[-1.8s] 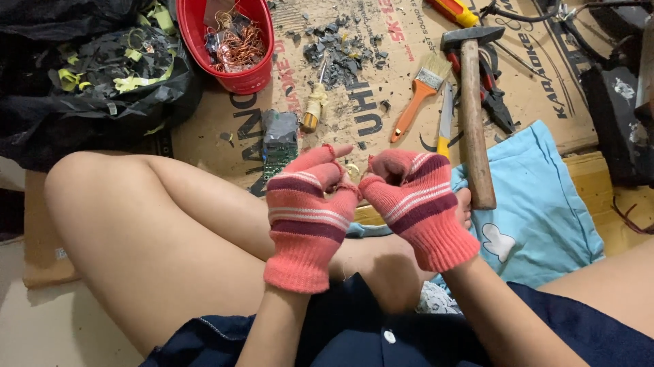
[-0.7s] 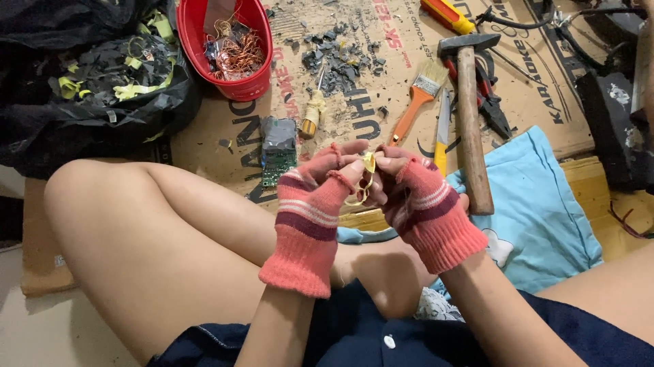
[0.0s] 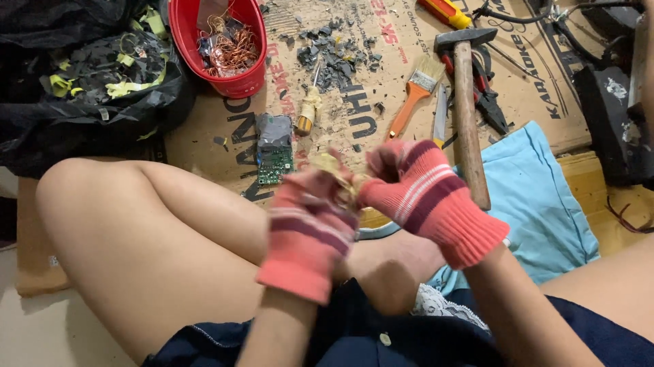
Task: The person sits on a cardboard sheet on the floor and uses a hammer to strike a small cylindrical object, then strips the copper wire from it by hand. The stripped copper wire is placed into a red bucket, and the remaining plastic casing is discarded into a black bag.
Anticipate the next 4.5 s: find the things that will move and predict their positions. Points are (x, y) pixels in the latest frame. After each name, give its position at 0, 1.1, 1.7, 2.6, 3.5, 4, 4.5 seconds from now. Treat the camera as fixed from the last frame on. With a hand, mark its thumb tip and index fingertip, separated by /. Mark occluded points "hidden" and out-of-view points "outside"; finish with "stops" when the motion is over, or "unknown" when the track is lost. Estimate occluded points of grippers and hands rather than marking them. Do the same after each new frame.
yellow-taped copper wire coil: (349, 181) (399, 156) (422, 138) (418, 161) (440, 153) (424, 154) (430, 165)
left hand: (307, 162)/(318, 157) (351, 98)/(347, 84) (427, 154)/(428, 152) (413, 152)/(414, 168) (448, 170)/(436, 153) (421, 169)/(426, 152) (418, 178)/(424, 165)
right hand: (379, 187)/(380, 192) (407, 154)/(406, 157) (430, 143)/(421, 146) (444, 150)/(443, 174) (456, 141)/(442, 141) (422, 160)/(428, 162) (436, 165)/(448, 163)

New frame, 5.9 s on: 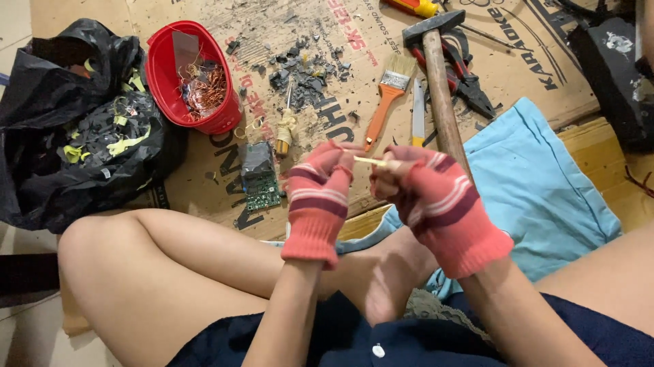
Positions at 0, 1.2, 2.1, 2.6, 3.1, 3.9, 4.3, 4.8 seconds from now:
yellow-taped copper wire coil: (372, 162) (221, 162) (223, 181) (248, 180) (278, 173) (298, 144) (290, 168) (275, 181)
left hand: (355, 156)/(366, 156) (226, 172)/(236, 169) (226, 191)/(233, 184) (248, 192)/(255, 180) (278, 181)/(287, 180) (251, 195)/(250, 185) (220, 191)/(220, 184) (192, 156)/(207, 153)
right hand: (388, 162)/(383, 160) (166, 105)/(179, 107) (235, 191)/(219, 177) (257, 185)/(247, 179) (284, 160)/(289, 175) (310, 150)/(305, 142) (319, 160)/(313, 160) (302, 176)/(301, 190)

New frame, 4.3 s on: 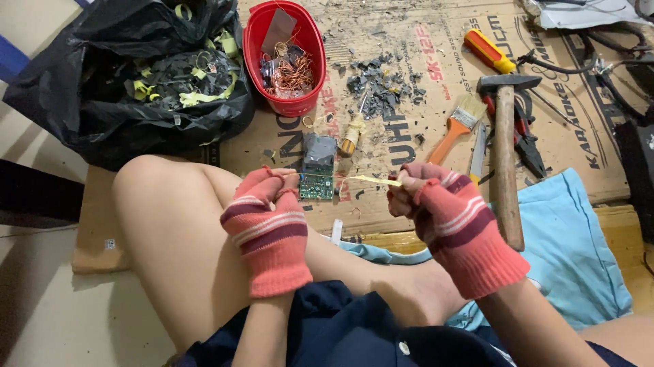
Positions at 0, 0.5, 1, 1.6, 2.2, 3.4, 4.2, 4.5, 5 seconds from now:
yellow-taped copper wire coil: (374, 180) (348, 188) (322, 189) (329, 186) (347, 183) (392, 178) (404, 170) (392, 175) (392, 181)
left hand: (292, 182)/(294, 175) (275, 140)/(288, 141) (276, 142)/(291, 147) (283, 139)/(293, 140) (312, 146)/(317, 144) (334, 149)/(334, 147) (384, 166)/(384, 176) (379, 162)/(374, 165) (383, 165)/(376, 167)
right hand: (405, 182)/(402, 180) (374, 190)/(369, 204) (333, 188)/(332, 193) (336, 175)/(336, 186) (354, 180)/(346, 192) (406, 163)/(406, 164) (402, 182)/(407, 171) (401, 191)/(412, 146) (404, 186)/(402, 188)

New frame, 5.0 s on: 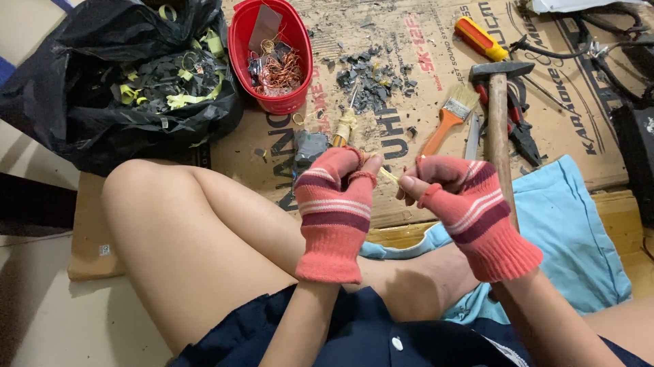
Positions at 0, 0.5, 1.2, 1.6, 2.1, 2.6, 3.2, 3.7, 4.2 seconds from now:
yellow-taped copper wire coil: (389, 175) (393, 170) (367, 172) (311, 127) hidden hidden hidden hidden hidden
bare copper wire strand: hidden hidden (416, 176) (407, 140) (309, 92) (288, 70) (279, 67) (327, 43) (264, 68)
left hand: (379, 159)/(373, 161) (392, 175)/(393, 171) (354, 182)/(355, 179) (304, 140)/(311, 141) (188, 103)/(201, 103) (183, 78)/(198, 58) (187, 33)/(207, 23) (186, 78)/(213, 83) (186, 80)/(212, 81)
right hand: (402, 179)/(400, 182) (398, 171)/(400, 189) (414, 182)/(416, 200) (406, 147)/(404, 155) (326, 93)/(321, 101) (296, 77)/(287, 77) (278, 73)/(275, 75) (333, 45)/(330, 31) (274, 86)/(263, 79)

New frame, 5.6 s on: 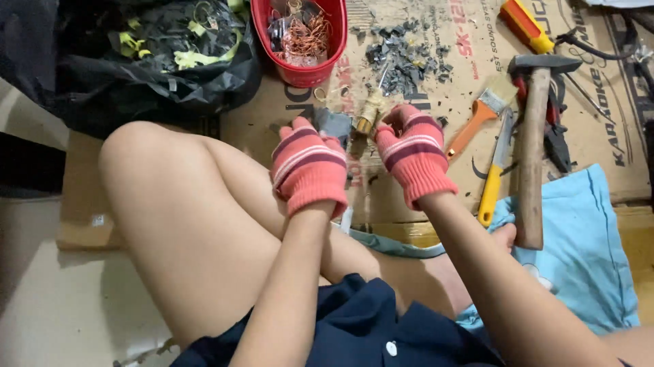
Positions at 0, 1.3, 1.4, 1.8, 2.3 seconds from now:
green circuit board with gray block: (333, 131) (327, 120) (327, 120) (320, 122) (317, 113)
loose yellowish wire loop: (340, 96) (340, 96) (340, 96) (376, 143) (373, 69)
left hand: (341, 145)/(314, 134) (315, 116)/(313, 131) stops
right hand: (385, 128)/(383, 123) (468, 160)/(465, 153) (423, 154)/(415, 145) (388, 152)/(385, 149) (394, 91)/(391, 83)

